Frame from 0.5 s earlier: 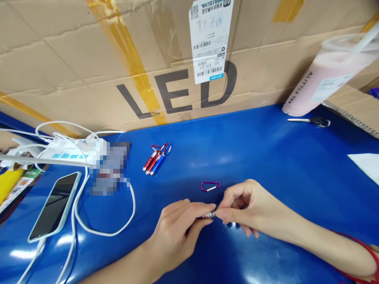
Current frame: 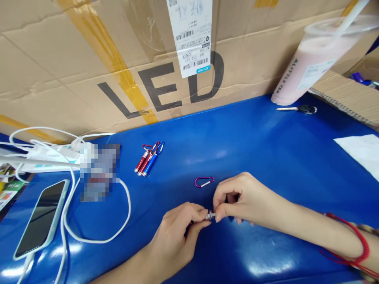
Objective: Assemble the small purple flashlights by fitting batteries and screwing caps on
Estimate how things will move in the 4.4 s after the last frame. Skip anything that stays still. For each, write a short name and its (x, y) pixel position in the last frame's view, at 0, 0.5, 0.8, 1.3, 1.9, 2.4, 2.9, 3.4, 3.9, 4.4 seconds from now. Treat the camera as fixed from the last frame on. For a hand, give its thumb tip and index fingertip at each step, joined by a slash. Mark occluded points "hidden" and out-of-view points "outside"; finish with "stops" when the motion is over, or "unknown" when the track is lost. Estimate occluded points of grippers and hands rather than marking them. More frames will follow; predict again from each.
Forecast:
small purple flashlight body: (205, 217) (208, 220) (206, 218) (203, 215) (190, 208) (193, 209) (195, 212) (196, 215) (205, 210) (198, 211)
small flashlight end cap: (213, 215) (211, 219) (210, 216) (208, 210) (205, 202) (208, 206) (209, 207) (211, 209) (209, 208) (207, 206)
left hand: (204, 217)/(204, 228) (199, 220)/(208, 230) (200, 216)/(209, 223) (203, 214)/(215, 208) (202, 206)/(207, 201) (202, 207)/(209, 206) (204, 213)/(204, 211) (205, 215)/(204, 221) (204, 214)/(204, 225) (203, 211)/(207, 204)
right hand: (211, 214)/(216, 218) (209, 220)/(225, 239) (205, 218)/(223, 235) (203, 216)/(218, 236) (210, 201)/(206, 201) (209, 205)/(207, 205) (212, 199)/(211, 210) (212, 202)/(212, 212) (207, 205)/(211, 210) (205, 201)/(209, 208)

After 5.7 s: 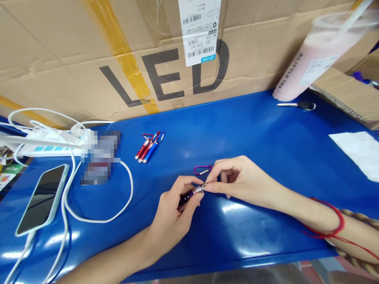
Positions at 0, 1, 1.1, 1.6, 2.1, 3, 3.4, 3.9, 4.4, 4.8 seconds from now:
small purple flashlight body: (191, 194) (197, 200) (196, 200) (196, 197) (198, 197) (200, 190) stops
small flashlight end cap: (204, 187) (211, 196) (211, 196) (210, 193) (211, 194) (205, 190) (207, 189) stops
left hand: (200, 192)/(202, 185) (203, 198)/(210, 196) (203, 198)/(208, 196) (205, 195)/(210, 183) (206, 196)/(211, 186) (201, 193)/(200, 190) (194, 188)/(201, 188) (196, 191)/(203, 193) (185, 191)/(208, 181) (194, 190)/(209, 184)
right hand: (204, 187)/(207, 187) (207, 195)/(213, 197) (208, 195)/(213, 201) (208, 194)/(212, 202) (212, 191)/(215, 202) (209, 190)/(209, 199) (212, 185)/(212, 196) (207, 191)/(212, 208) (200, 197)/(214, 208) (202, 194)/(219, 212)

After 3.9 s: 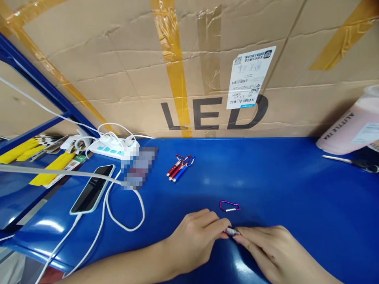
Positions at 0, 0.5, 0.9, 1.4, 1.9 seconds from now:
small purple flashlight body: (229, 231) (229, 230) (228, 229) (220, 217) (224, 224)
small flashlight end cap: (236, 233) (237, 231) (237, 230) (229, 217) (233, 226)
left hand: (224, 228)/(230, 232) (214, 224)/(239, 222) (223, 227)/(239, 225) (219, 218)/(232, 213) (221, 222)/(236, 224)
right hand: (237, 232)/(238, 254) (227, 236)/(240, 255) (230, 233)/(246, 261) (251, 234)/(235, 227) (247, 224)/(238, 227)

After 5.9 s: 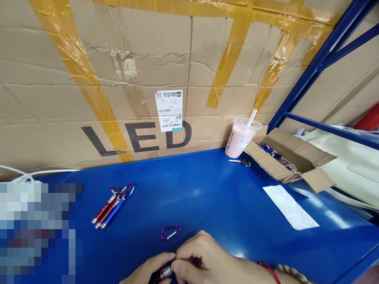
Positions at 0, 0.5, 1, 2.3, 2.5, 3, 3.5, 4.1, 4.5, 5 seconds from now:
small purple flashlight body: hidden hidden (156, 263) (166, 277) (168, 278) (163, 269) (164, 273) outside outside (163, 278)
small flashlight end cap: hidden hidden (171, 257) (170, 274) (171, 274) (171, 268) (172, 270) (176, 282) (173, 281) (169, 272)
right hand: (174, 263)/outside (170, 263)/(171, 247) (180, 250)/(174, 259) (167, 267)/(173, 273) (165, 272)/(175, 277) (166, 268)/(173, 270) (168, 273)/(174, 271) (177, 274)/outside (169, 279)/outside (165, 278)/outside

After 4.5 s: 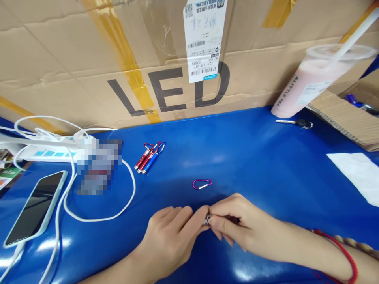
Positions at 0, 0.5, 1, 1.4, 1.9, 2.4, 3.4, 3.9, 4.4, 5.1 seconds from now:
small purple flashlight body: (204, 222) (200, 215) (191, 211) (194, 216) (188, 210) (184, 202) (198, 209) (198, 206) (198, 209) (199, 213)
small flashlight end cap: (209, 219) (206, 212) (200, 207) (201, 213) (199, 203) (195, 196) (204, 208) (204, 205) (206, 208) (209, 211)
left hand: (204, 221)/(207, 209) (200, 218)/(209, 208) (192, 213)/(202, 206) (194, 217)/(204, 211) (195, 211)/(207, 201) (192, 203)/(201, 194) (197, 211)/(203, 206) (195, 207)/(206, 212) (199, 210)/(209, 214) (200, 213)/(210, 215)
right hand: (206, 217)/(223, 243) (202, 216)/(213, 235) (218, 172)/(205, 178) (215, 175)/(203, 179) (209, 207)/(201, 192) (208, 205)/(200, 191) (200, 216)/(203, 208) (205, 204)/(206, 212) (209, 205)/(210, 217) (203, 211)/(211, 218)

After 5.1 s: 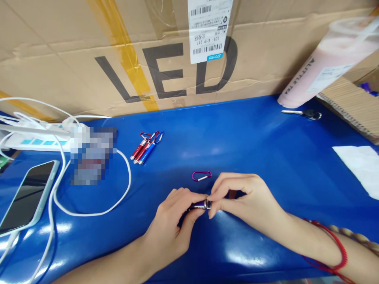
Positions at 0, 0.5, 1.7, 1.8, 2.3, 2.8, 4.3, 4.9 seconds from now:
small purple flashlight body: (198, 205) (196, 206) (193, 205) (194, 204) (193, 207) (200, 215) (191, 202) (191, 201)
small flashlight end cap: (208, 204) (208, 205) (205, 203) (205, 202) (205, 204) (209, 212) (244, 208) (220, 206)
left hand: (199, 205)/(210, 208) (200, 206)/(210, 205) (197, 206)/(205, 204) (197, 206)/(206, 202) (200, 208)/(214, 199) (201, 215)/(208, 217) (195, 202)/(202, 197) (195, 202)/(203, 196)
right hand: (203, 204)/(211, 211) (205, 209)/(212, 211) (213, 196)/(201, 204) (214, 196)/(201, 206) (218, 196)/(202, 205) (207, 207)/(210, 209) (242, 232)/(230, 213) (226, 210)/(223, 209)

